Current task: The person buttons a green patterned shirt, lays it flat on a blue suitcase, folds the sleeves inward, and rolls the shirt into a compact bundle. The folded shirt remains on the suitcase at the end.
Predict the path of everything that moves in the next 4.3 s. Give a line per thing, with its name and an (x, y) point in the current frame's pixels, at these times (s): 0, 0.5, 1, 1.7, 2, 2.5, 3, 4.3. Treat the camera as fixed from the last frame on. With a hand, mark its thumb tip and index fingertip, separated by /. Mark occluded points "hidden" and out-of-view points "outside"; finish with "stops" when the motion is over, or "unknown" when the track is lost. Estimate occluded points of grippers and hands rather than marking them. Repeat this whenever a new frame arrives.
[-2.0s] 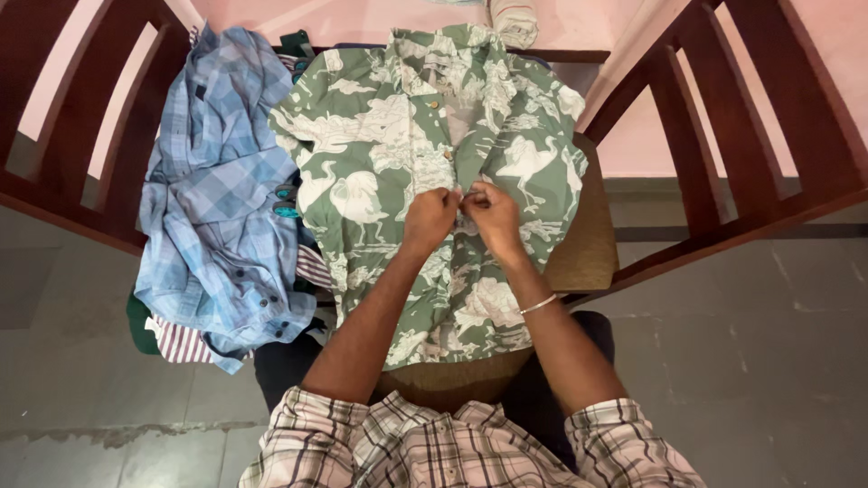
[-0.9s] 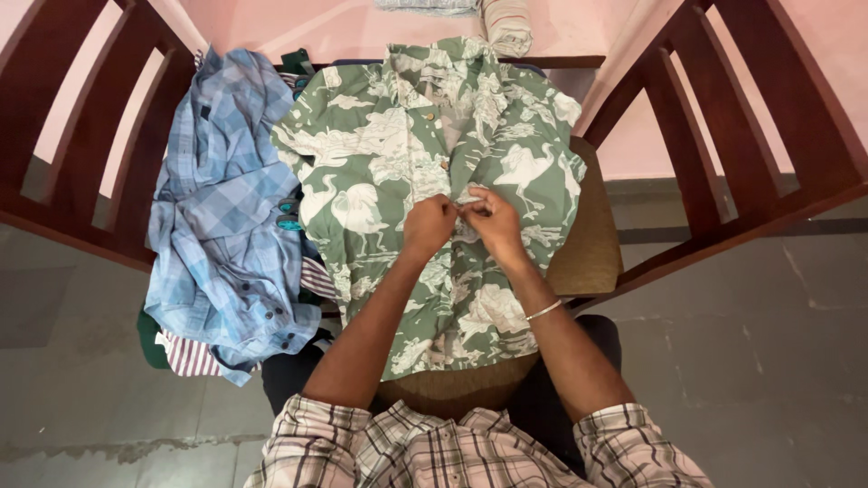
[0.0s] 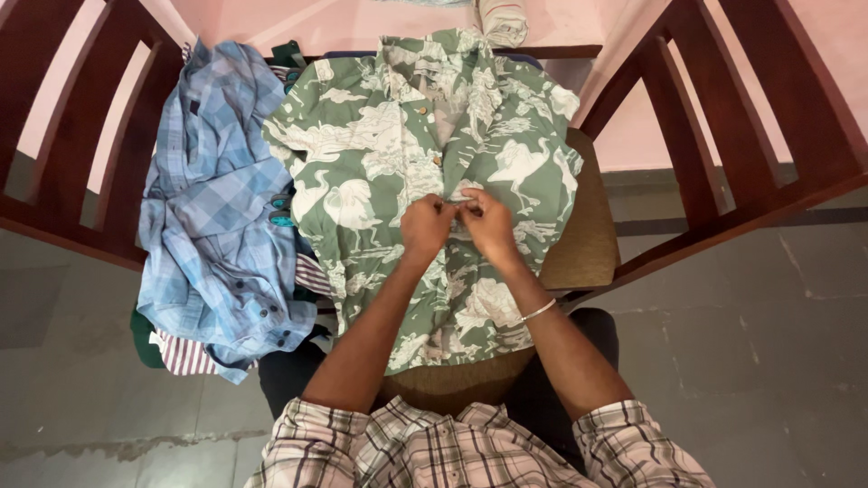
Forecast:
green patterned shirt: (429, 201) (426, 200) (427, 200) (432, 202) (430, 202) (431, 212) (427, 208) (429, 220)
left hand: (453, 204)/(443, 207) (451, 203)/(440, 207) (450, 208)/(443, 206) (368, 341)/(341, 335) (337, 345)/(327, 335) (325, 394)/(317, 380) (344, 371)/(317, 336) (372, 301)/(360, 292)
right hand: (462, 209)/(463, 192) (458, 209)/(459, 192) (459, 206)/(461, 197) (519, 318)/(533, 306) (533, 306)/(541, 293) (557, 356)/(563, 340) (527, 272)/(535, 269) (495, 188)/(492, 178)

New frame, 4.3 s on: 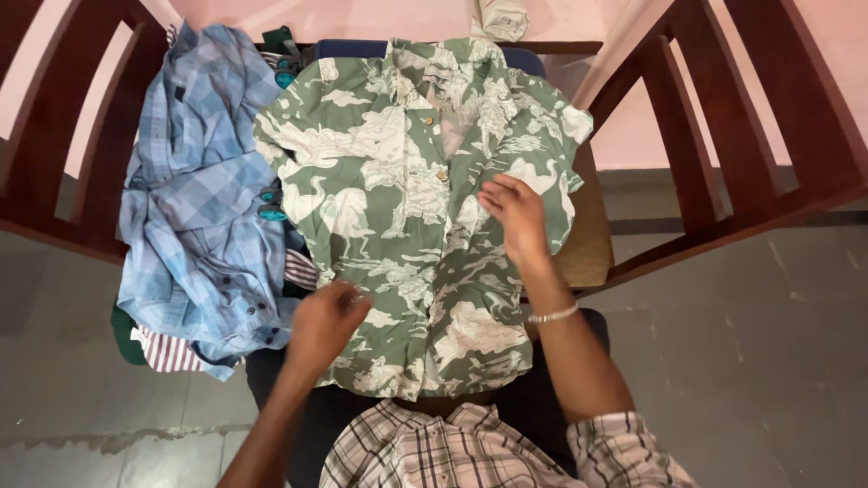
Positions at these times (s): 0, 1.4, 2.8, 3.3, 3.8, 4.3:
left hand: (367, 303)/(355, 292) (450, 169)/(450, 171) stops
right hand: (497, 185)/(495, 174) (479, 160)/(487, 153) (469, 169)/(468, 166) (464, 170)/(467, 156) (463, 173)/(466, 154) (460, 169)/(460, 158)

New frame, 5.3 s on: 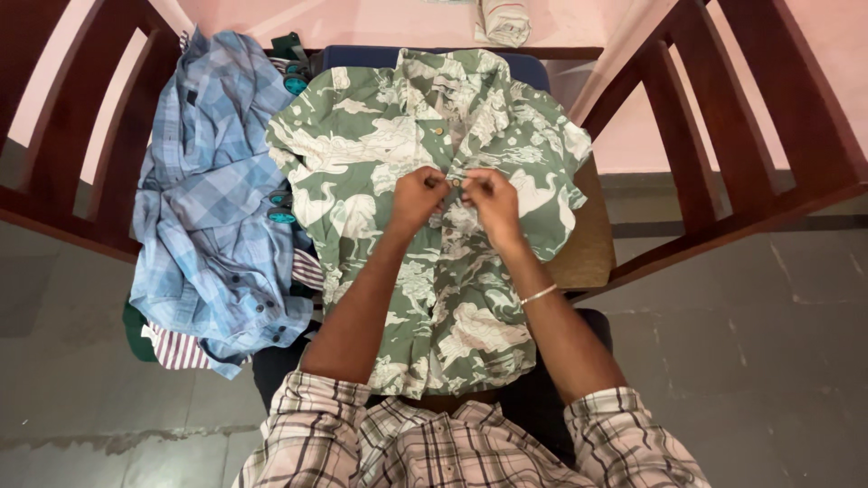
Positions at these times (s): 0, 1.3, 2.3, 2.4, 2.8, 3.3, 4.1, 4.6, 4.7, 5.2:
green patterned shirt: (433, 220) (428, 223) (432, 240) stops
left hand: (446, 185)/(445, 181) (318, 307)/(323, 311) (425, 201)/(423, 200) (438, 183)/(437, 186) (456, 169)/(452, 171) (455, 169)/(454, 173) stops
right hand: (469, 181)/(469, 175) (543, 260)/(548, 264) (504, 195)/(501, 187) (497, 193)/(495, 185) (481, 170)/(486, 165) (472, 170)/(472, 171) (471, 174)/(471, 165) (471, 173)/(473, 171) (472, 172)/(473, 172) (471, 175)/(472, 165)

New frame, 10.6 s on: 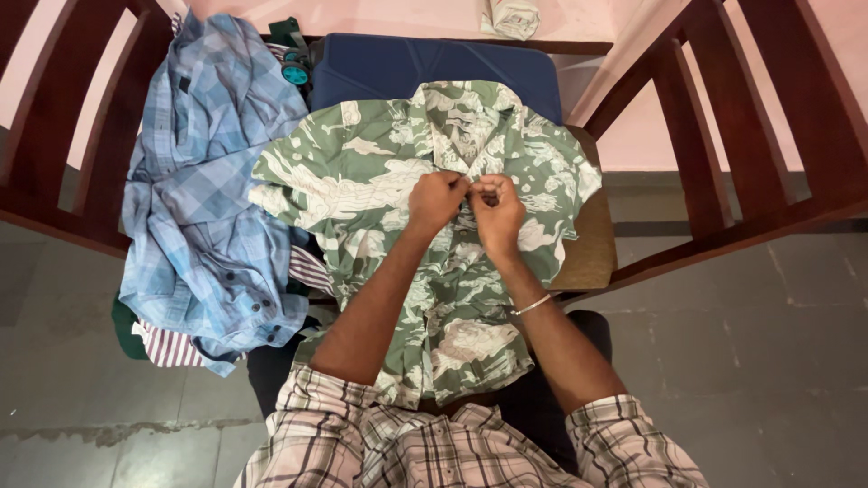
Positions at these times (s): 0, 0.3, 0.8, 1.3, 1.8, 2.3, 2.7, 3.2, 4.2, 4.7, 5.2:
left hand: (467, 180)/(462, 184) (463, 177)/(461, 189) (466, 186)/(461, 192) (468, 188)/(455, 190) (464, 186)/(457, 184) (449, 173)/(450, 166) (466, 157)/(481, 126) (464, 157)/(487, 134) (460, 143)/(468, 131) (456, 139)/(464, 132) (469, 139)/(460, 141)
right hand: (472, 188)/(482, 179) (473, 188)/(481, 180) (473, 191)/(479, 182) (474, 188)/(474, 176) (483, 186)/(485, 179) (516, 170)/(507, 171) (512, 170)/(505, 150) (488, 183)/(484, 151) (484, 187)/(502, 136) (493, 181)/(509, 138) (492, 185)/(509, 134)

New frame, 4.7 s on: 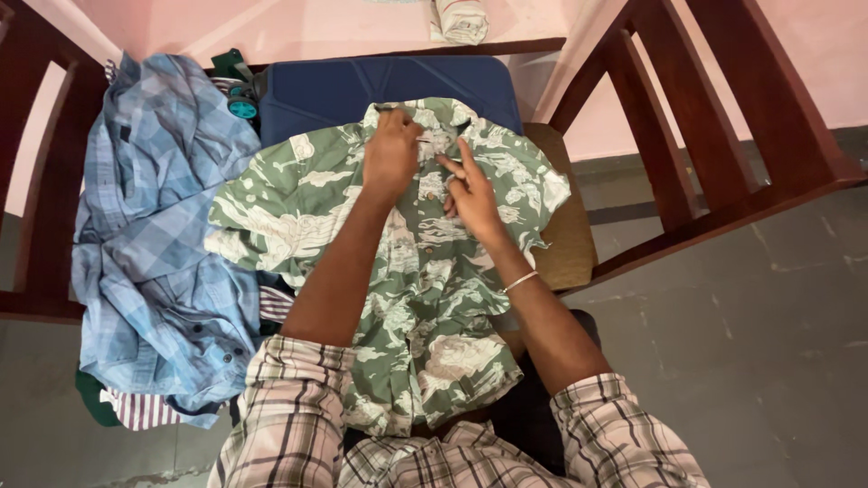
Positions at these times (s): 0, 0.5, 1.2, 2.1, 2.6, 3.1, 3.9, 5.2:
left hand: (411, 145)/(417, 136) (424, 143)/(415, 146) (422, 162)/(420, 144) (414, 162)/(412, 142) (381, 145)/(379, 141) (373, 101)/(379, 113) (367, 75)/(360, 64) (418, 154)/(409, 131)
right hand: (454, 183)/(465, 137) (453, 187)/(463, 134) (457, 186)/(482, 133) (440, 182)/(428, 157) (433, 174)/(426, 148) (433, 181)/(424, 152) (432, 180)/(423, 153) (444, 137)/(443, 124)

